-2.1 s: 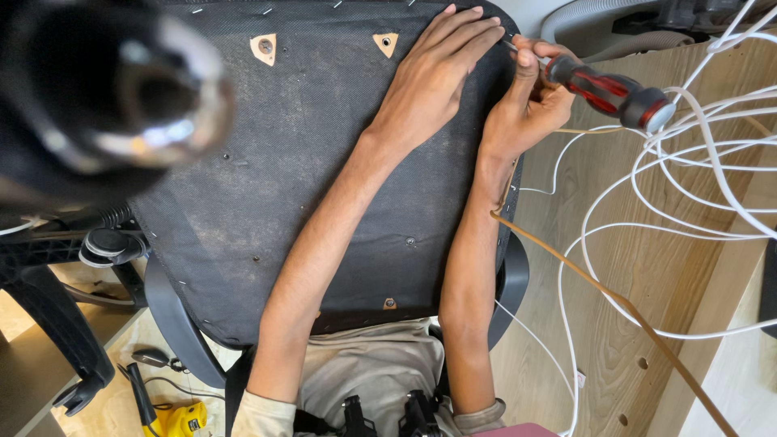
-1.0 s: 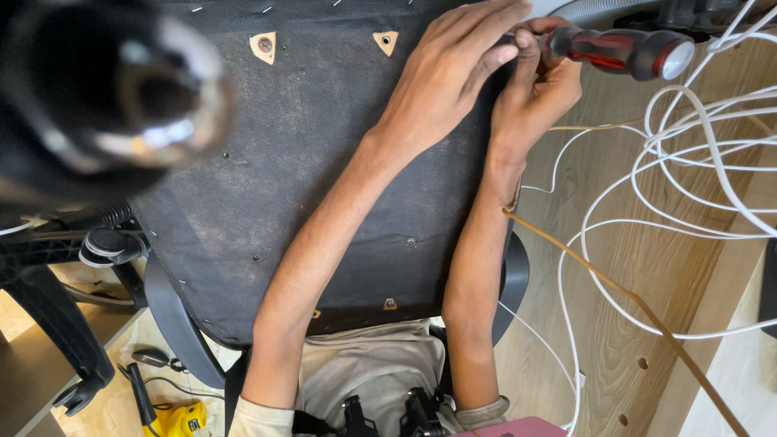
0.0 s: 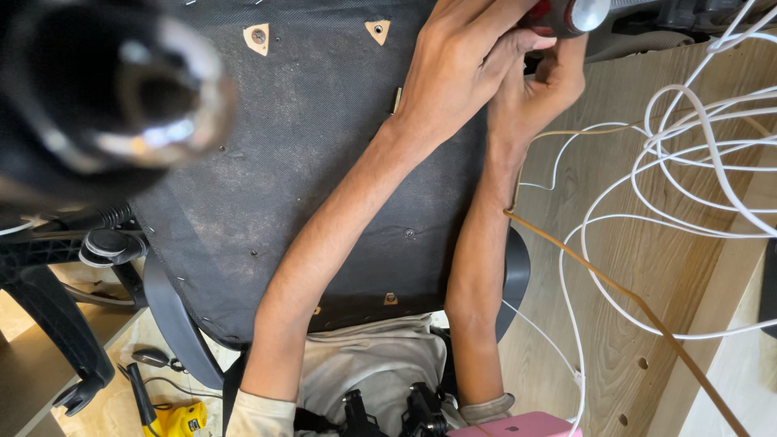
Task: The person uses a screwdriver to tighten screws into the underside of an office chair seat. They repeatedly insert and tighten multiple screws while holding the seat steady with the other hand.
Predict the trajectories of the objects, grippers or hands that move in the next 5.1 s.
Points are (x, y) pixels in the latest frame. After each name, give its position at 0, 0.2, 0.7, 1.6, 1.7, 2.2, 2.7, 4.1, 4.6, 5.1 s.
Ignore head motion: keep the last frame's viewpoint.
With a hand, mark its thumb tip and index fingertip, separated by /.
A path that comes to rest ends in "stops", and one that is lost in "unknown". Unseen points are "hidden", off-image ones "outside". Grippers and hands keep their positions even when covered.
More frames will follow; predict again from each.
red and black screwdriver: (559, 15) (565, 18) (562, 15) (579, 24) (575, 24) (562, 17) (572, 36) (558, 37) (584, 40) (565, 41)
left hand: (536, 35)/outside (536, 41)/outside (529, 35)/outside (538, 38)/outside (535, 43)/outside (526, 30)/outside (520, 42)/outside (517, 49)/(533, 4) (516, 45)/(547, 2) (523, 49)/(542, 8)
right hand: (520, 28)/(541, 12) (530, 26)/(542, 12) (530, 25)/(530, 5) (532, 33)/(546, 13) (533, 40)/(539, 14) (499, 32)/(506, 35) (512, 38)/(514, 60) (503, 41)/(503, 58) (510, 38)/(512, 58) (500, 47)/(502, 64)

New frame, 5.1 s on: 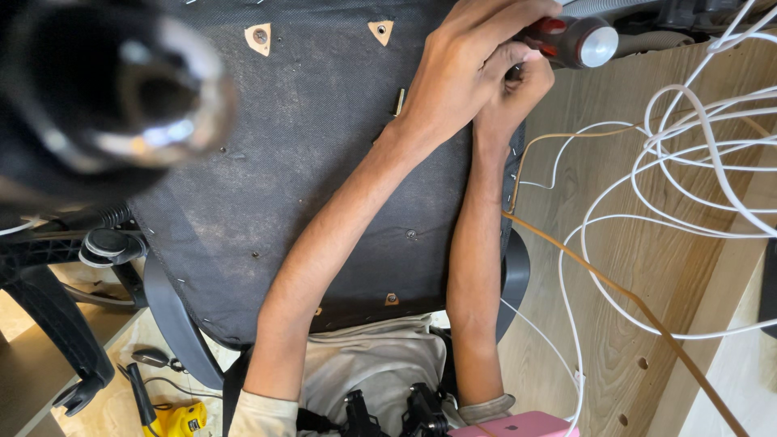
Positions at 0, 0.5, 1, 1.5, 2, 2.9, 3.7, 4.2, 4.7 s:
red and black screwdriver: (566, 41) (573, 52) (579, 53) (533, 37) (340, 4) (347, 13) (398, 21) (404, 11) (426, 7)
black office chair seat: (330, 164) (330, 164) (330, 164) (348, 161) (366, 155) (372, 155) (384, 156) stops
left hand: (523, 48)/(542, 8) (529, 62)/(546, 14) (530, 54)/(552, 12) (465, 46)/(490, 3) (331, 29)/outside (341, 18)/outside (379, 22)/(396, 3) (376, 14)/(395, 3) (402, 25)/outside
right hand: (501, 47)/(502, 64) (514, 48)/(514, 71) (508, 49)/(510, 71) (445, 46)/(450, 53) (341, 40)/(348, 18) (358, 33)/(360, 12) (369, 32)/outside (372, 24)/outside (424, 12)/outside

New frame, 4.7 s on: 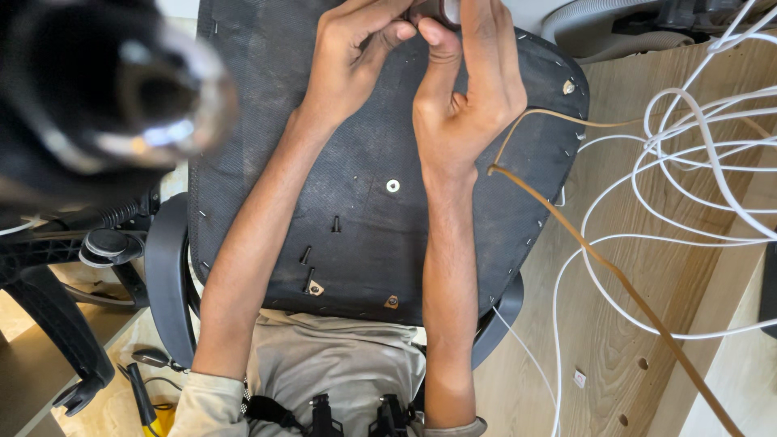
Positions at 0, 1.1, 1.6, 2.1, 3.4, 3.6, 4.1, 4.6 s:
red and black screwdriver: (437, 11) (419, 12) (419, 10) (423, 49) (475, 37) (470, 42) (470, 47) (468, 36)
left hand: (413, 29)/outside (407, 28)/(407, 19) (389, 14)/(403, 5) (387, 39)/(405, 13) (393, 37)/(417, 22) (399, 42)/(415, 22) (414, 35)/(416, 21) (410, 37)/(414, 23)
right hand: (435, 16)/outside (408, 18)/outside (402, 14)/outside (404, 9)/(399, 33) outside/(471, 40) outside/(433, 34) outside/(469, 30) outside/(462, 43)

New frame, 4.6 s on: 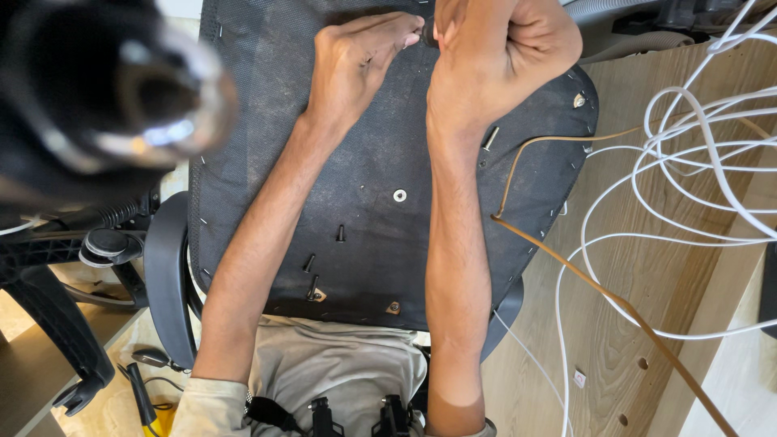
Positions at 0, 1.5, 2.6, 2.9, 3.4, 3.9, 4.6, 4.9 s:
red and black screwdriver: (467, 36) (457, 44) (464, 27) (460, 17) (460, 20) (440, 9) (436, 9) (416, 7)
left hand: (409, 37)/(413, 24) (410, 36)/(424, 23) (396, 30)/(419, 11) (394, 30)/(415, 10) (404, 22)/(408, 11) (407, 18)/(414, 9) (401, 30)/(403, 18) (400, 17)/(397, 12)
right hand: outside/(461, 43) outside/(446, 52) (441, 48)/(466, 6) (416, 29)/(449, 8) (409, 40)/(453, 5) (421, 26)/outside (414, 26)/(416, 3) (408, 28)/outside

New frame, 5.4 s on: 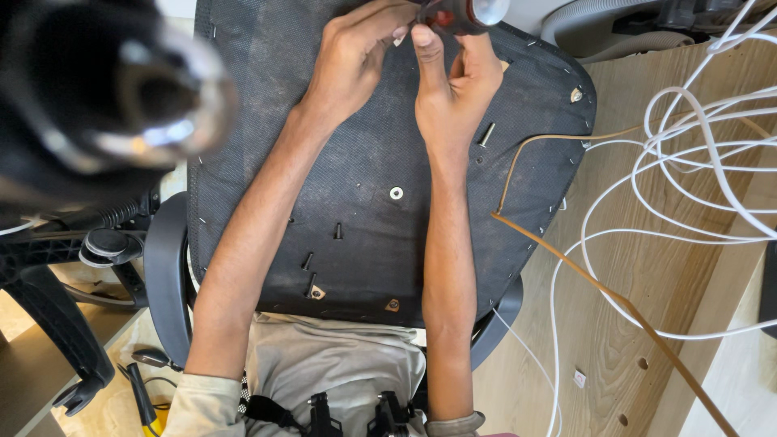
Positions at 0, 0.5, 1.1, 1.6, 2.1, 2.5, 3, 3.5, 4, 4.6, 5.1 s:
red and black screwdriver: (459, 12) (451, 7) (458, 40) (431, 10) (461, 27) (431, 20) (451, 15) (457, 19) (459, 40) (443, 26) (457, 38)
left hand: (395, 28)/(416, 13) (403, 16)/(410, 8) (405, 28)/(422, 19) (400, 13)/(410, 12) (415, 28)/(417, 12) (393, 24)/(405, 16) (405, 14)/(407, 6) (402, 29)/(412, 9) (405, 26)/(412, 17) (394, 24)/(406, 13) (406, 31)/(410, 14)
right hand: (417, 28)/(434, 10) (420, 22)/(442, 14) (403, 44)/(421, 25) (391, 33)/(418, 10) (407, 26)/(426, 23) (393, 31)/(412, 22) (400, 27)/(414, 18) (414, 28)/(427, 15) (412, 44)/(445, 23) (399, 45)/(421, 18) (420, 47)/(431, 17)

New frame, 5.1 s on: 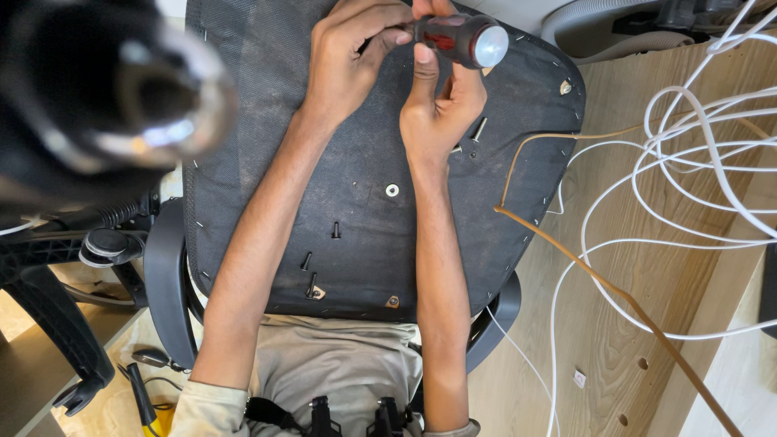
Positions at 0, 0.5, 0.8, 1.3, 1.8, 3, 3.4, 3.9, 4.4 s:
red and black screwdriver: (456, 38) (435, 19) (436, 30) (428, 36) (425, 26) (441, 56) (422, 33) (333, 39) (317, 33)
black office chair seat: (385, 161) (384, 160) (385, 162) (384, 164) (380, 165) (374, 163) (380, 159) (373, 158) (365, 153)
left hand: (406, 30)/(409, 13) (398, 18)/(399, 9) (399, 25)/(404, 13) (388, 26)/(401, 16) (383, 23)/(389, 11) (373, 29)/(382, 11) (383, 31)/outside (355, 49)/(358, 34) (342, 29)/(329, 21)
right hand: (419, 46)/(431, 16) (417, 44)/(429, 28) (403, 45)/(415, 29) (393, 48)/(421, 17) (384, 41)/(409, 26) (393, 56)/(421, 30) (394, 43)/(408, 30) (355, 41)/(363, 4) (339, 42)/outside

